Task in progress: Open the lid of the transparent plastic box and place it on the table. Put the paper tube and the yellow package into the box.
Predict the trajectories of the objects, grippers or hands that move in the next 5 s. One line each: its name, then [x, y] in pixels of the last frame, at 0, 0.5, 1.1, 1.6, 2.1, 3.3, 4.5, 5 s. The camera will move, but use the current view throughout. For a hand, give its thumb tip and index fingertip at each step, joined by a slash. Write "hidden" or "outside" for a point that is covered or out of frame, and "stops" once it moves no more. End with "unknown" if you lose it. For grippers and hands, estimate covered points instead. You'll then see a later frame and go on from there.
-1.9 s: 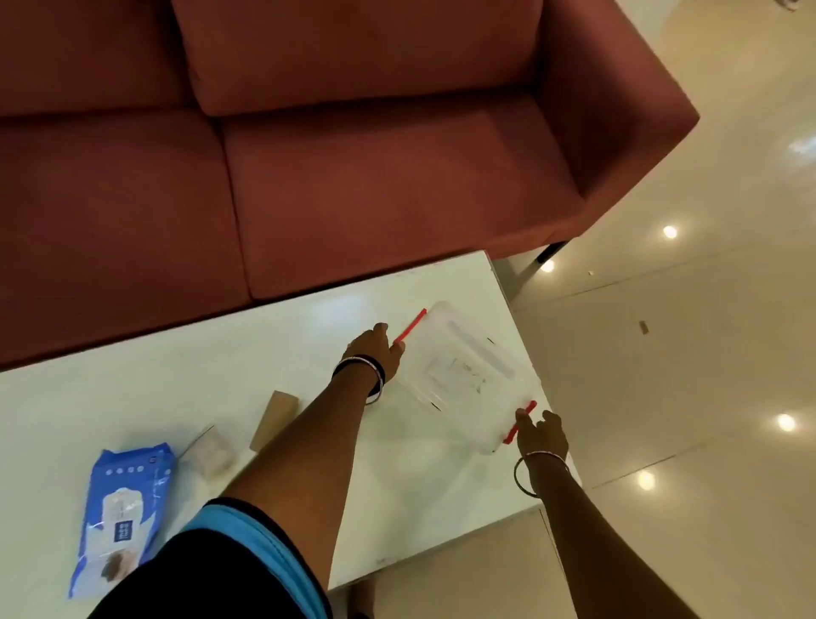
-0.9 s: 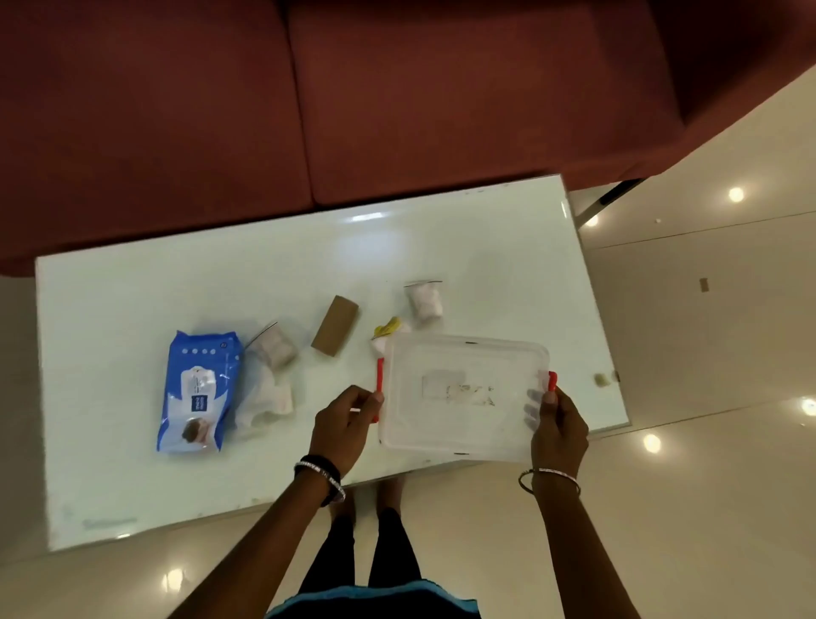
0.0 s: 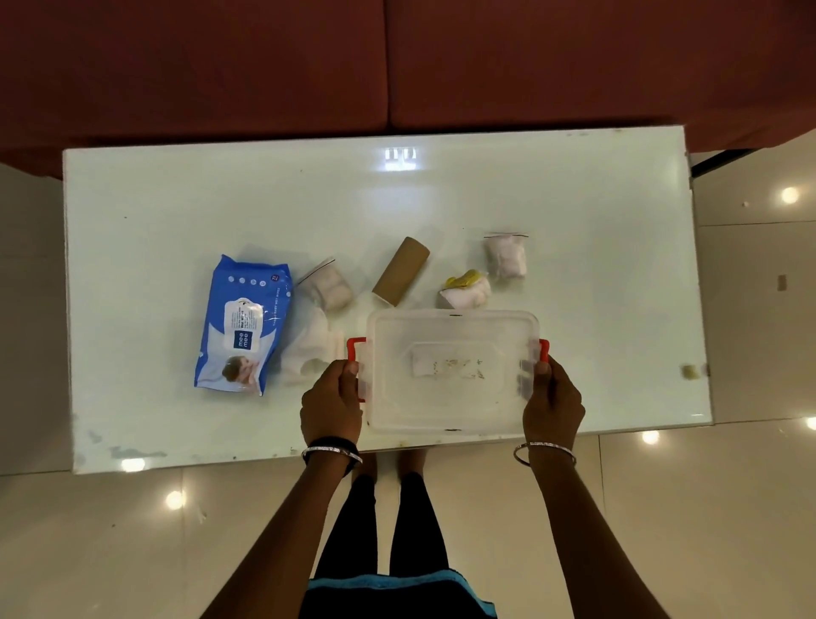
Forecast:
transparent plastic lid: [453, 369] [455, 368] [462, 371] [454, 373] [501, 395] [599, 313] [603, 306] [603, 306]
brown paper tube: [402, 271] [402, 271] [402, 271] [402, 271] [402, 271] [402, 271] [407, 265] [366, 274]
yellow and white package: [465, 290] [465, 290] [465, 290] [465, 290] [465, 290] [465, 290] [475, 262] [418, 350]
left hand: [349, 363]/[354, 366] [351, 364]/[362, 365] [361, 366]/[373, 371] [357, 369]/[368, 375] [340, 370]/[353, 375] [353, 373]/[365, 366] [416, 275]/[392, 261] [378, 275]/[369, 280]
right hand: [548, 363]/[538, 351] [538, 364]/[529, 388] [345, 407]/[358, 345] [349, 400]/[362, 346] [462, 447]/[491, 379] [618, 409]/[603, 396] [454, 260]/[500, 236] [398, 349]/[415, 345]

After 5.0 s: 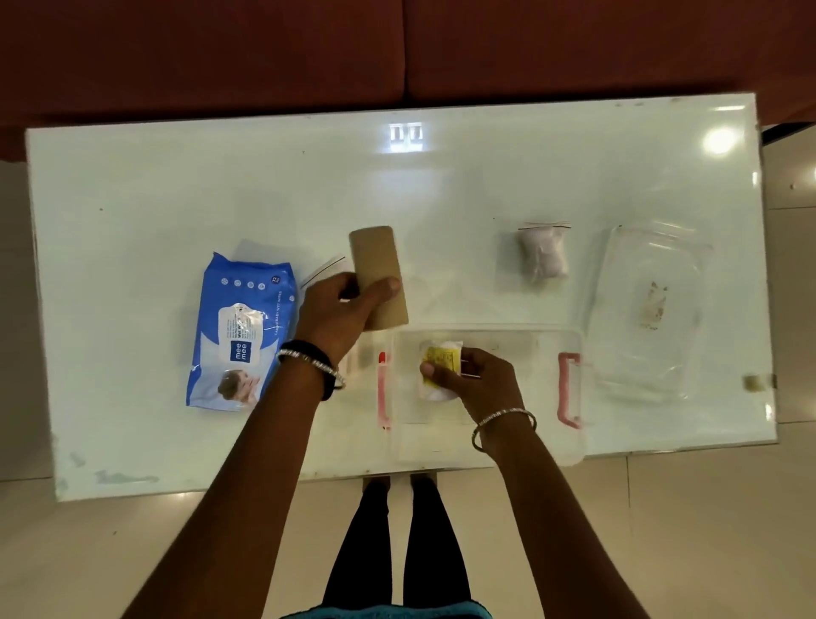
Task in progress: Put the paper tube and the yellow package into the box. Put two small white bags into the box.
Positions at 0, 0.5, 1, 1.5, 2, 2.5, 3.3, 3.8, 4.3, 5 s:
brown paper tube: [379, 277] [361, 361] [434, 426] [444, 419] [435, 419] [435, 412] stops
yellow and white package: [441, 366] [415, 355] [411, 365] stops
small white zip bag: [544, 251] [544, 251] [544, 251] [544, 251] [544, 251] [544, 251] [542, 242] [491, 341] [454, 363] [451, 357]
small white zip bag: [324, 272] [324, 272] [324, 272] [324, 272] [324, 272] [322, 287] [340, 278] [348, 330] [386, 368] [473, 389]
left hand: [395, 280]/[383, 285] [382, 369]/[370, 354] [446, 446]/[425, 393] [389, 420]/[364, 404] [372, 410]/[363, 413] [327, 276]/[307, 304] [363, 276]/[328, 276] [357, 330]/[344, 316] [396, 385]/[370, 357] [475, 426]/[447, 385]
right hand: [419, 367]/[437, 359] [398, 360]/[431, 353] [423, 424]/[425, 394] [436, 426]/[433, 402] [427, 425]/[450, 394] [475, 314]/[485, 332] [519, 247]/[567, 233] [469, 342]/[487, 332] [435, 361]/[469, 351] [482, 396]/[473, 386]

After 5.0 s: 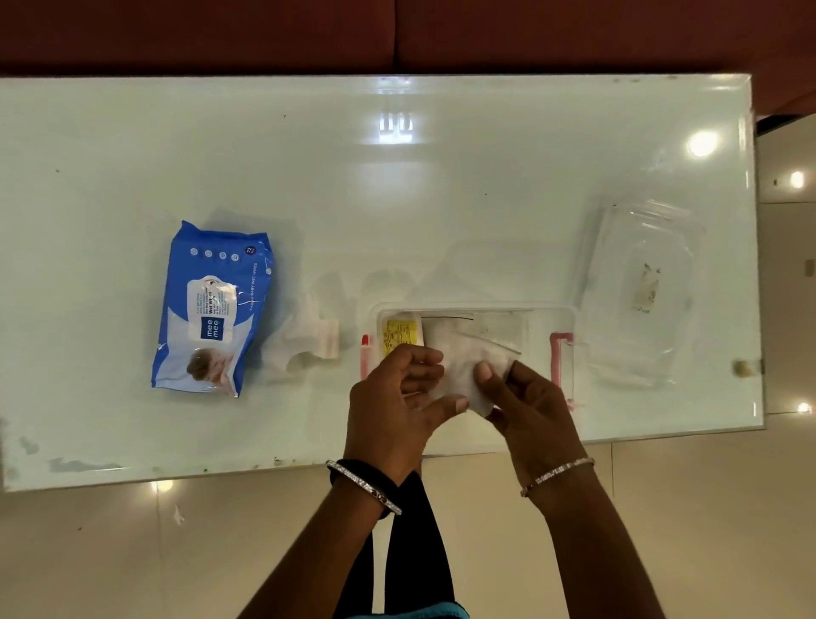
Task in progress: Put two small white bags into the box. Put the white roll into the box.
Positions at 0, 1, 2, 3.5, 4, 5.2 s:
small white zip bag: [469, 364] [490, 337] stops
white gauze roll: [319, 338] [319, 338] [292, 321] [294, 346] [311, 350] [317, 372]
left hand: [471, 401]/[441, 360] [352, 346]/[331, 336] [311, 320]/[305, 332] [318, 343]/[331, 299] [327, 347]/[339, 313] [320, 357]/[340, 334]
right hand: [478, 371]/[468, 362] [435, 370]/[437, 344] [386, 356]/[372, 343] [361, 319]/[353, 297] [361, 336]/[366, 301] [360, 369]/[357, 333]

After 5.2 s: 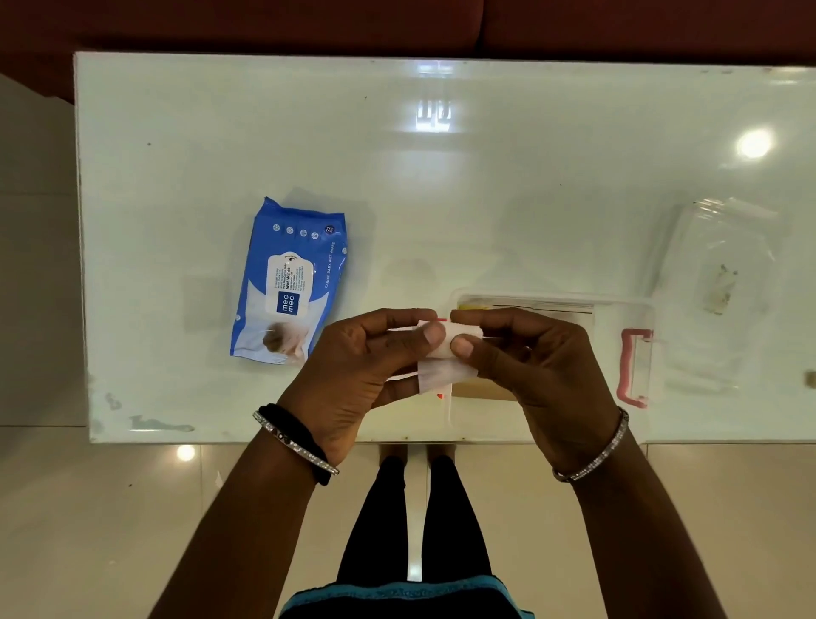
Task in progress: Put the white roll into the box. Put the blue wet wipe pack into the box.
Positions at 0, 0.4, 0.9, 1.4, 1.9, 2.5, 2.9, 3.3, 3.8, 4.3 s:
white gauze roll: [449, 347] [446, 352] [452, 357] [466, 363] [505, 375] [556, 398] [609, 388] [557, 384] [545, 379] hidden
left hand: [435, 334]/[442, 315] [440, 347]/[442, 314] [446, 356]/[450, 324] [461, 366]/[464, 335] [501, 377]/[501, 350] [534, 401]/[549, 378] [497, 361]/[511, 350] [467, 369]/[466, 338] [465, 369]/[466, 339] [355, 355]/[353, 344]
right hand: [468, 349]/[461, 314] [469, 340]/[457, 318] [481, 337]/[459, 328] [490, 346]/[467, 338] [535, 361]/[514, 339] [585, 396]/[558, 372] [599, 406]/[599, 370] [542, 396]/[562, 385] [523, 395]/[557, 386] [522, 324]/[515, 322]

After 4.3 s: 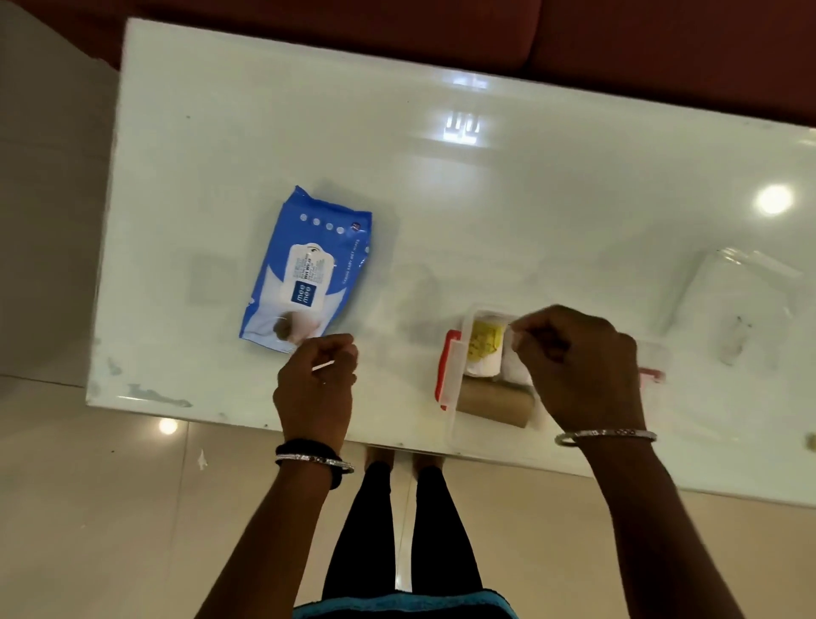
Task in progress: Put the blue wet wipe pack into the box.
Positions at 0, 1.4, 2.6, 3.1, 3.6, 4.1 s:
blue wet wipe pack: [307, 272] [315, 287] [530, 372] [531, 368] [515, 357] [499, 350]
left hand: [350, 350]/[349, 339] [240, 314]/[251, 294] [469, 345]/[458, 309] [522, 393]/[520, 320] [528, 396]/[508, 321] [505, 382]/[491, 309]
right hand: [521, 337]/[513, 334] [382, 227]/[382, 250] [619, 380]/[625, 373] [610, 377]/[632, 364] [513, 395]/[572, 341] [500, 388]/[553, 333]

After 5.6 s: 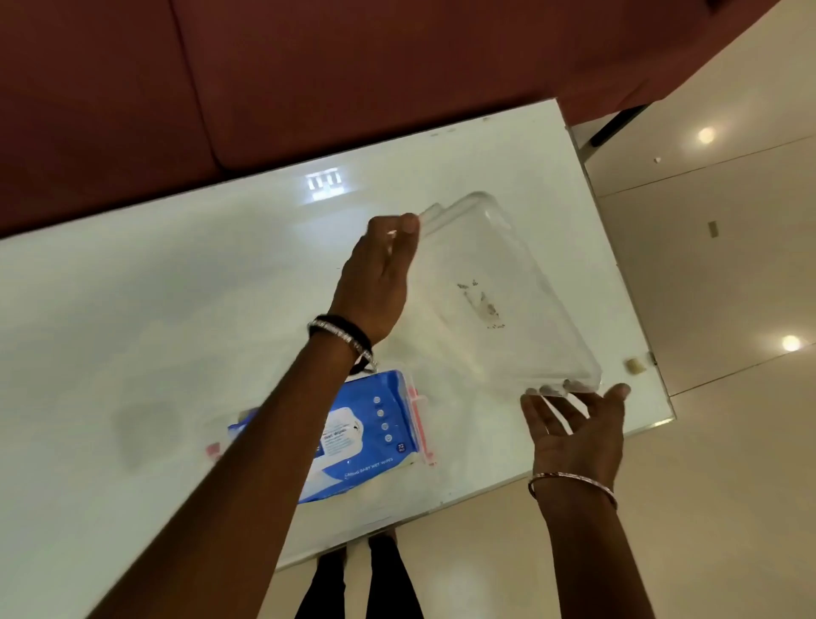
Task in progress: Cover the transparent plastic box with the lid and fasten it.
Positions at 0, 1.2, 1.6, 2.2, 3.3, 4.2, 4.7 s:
transparent plastic box with red handles: [331, 449] [331, 449] [331, 449] [331, 449] [317, 460] [305, 461] [230, 397]
transparent plastic lid: [491, 300] [287, 461] [292, 463] [293, 472] [292, 473] [278, 476] [193, 408]
blue wet wipe pack: [338, 435] [338, 435] [338, 435] [338, 435] [338, 435] [324, 429] [260, 372]
left hand: [410, 221]/[413, 231] [197, 498]/[162, 439] [205, 509]/[167, 457] [203, 516]/[175, 475] [193, 511]/[154, 476] [179, 516]/[148, 475] [101, 447]/[57, 416]
right hand: [614, 382]/[564, 383] [409, 434]/[421, 401] [408, 434]/[422, 406] [407, 446]/[420, 415] [404, 445]/[392, 422] [407, 441]/[416, 405] [328, 369]/[338, 330]

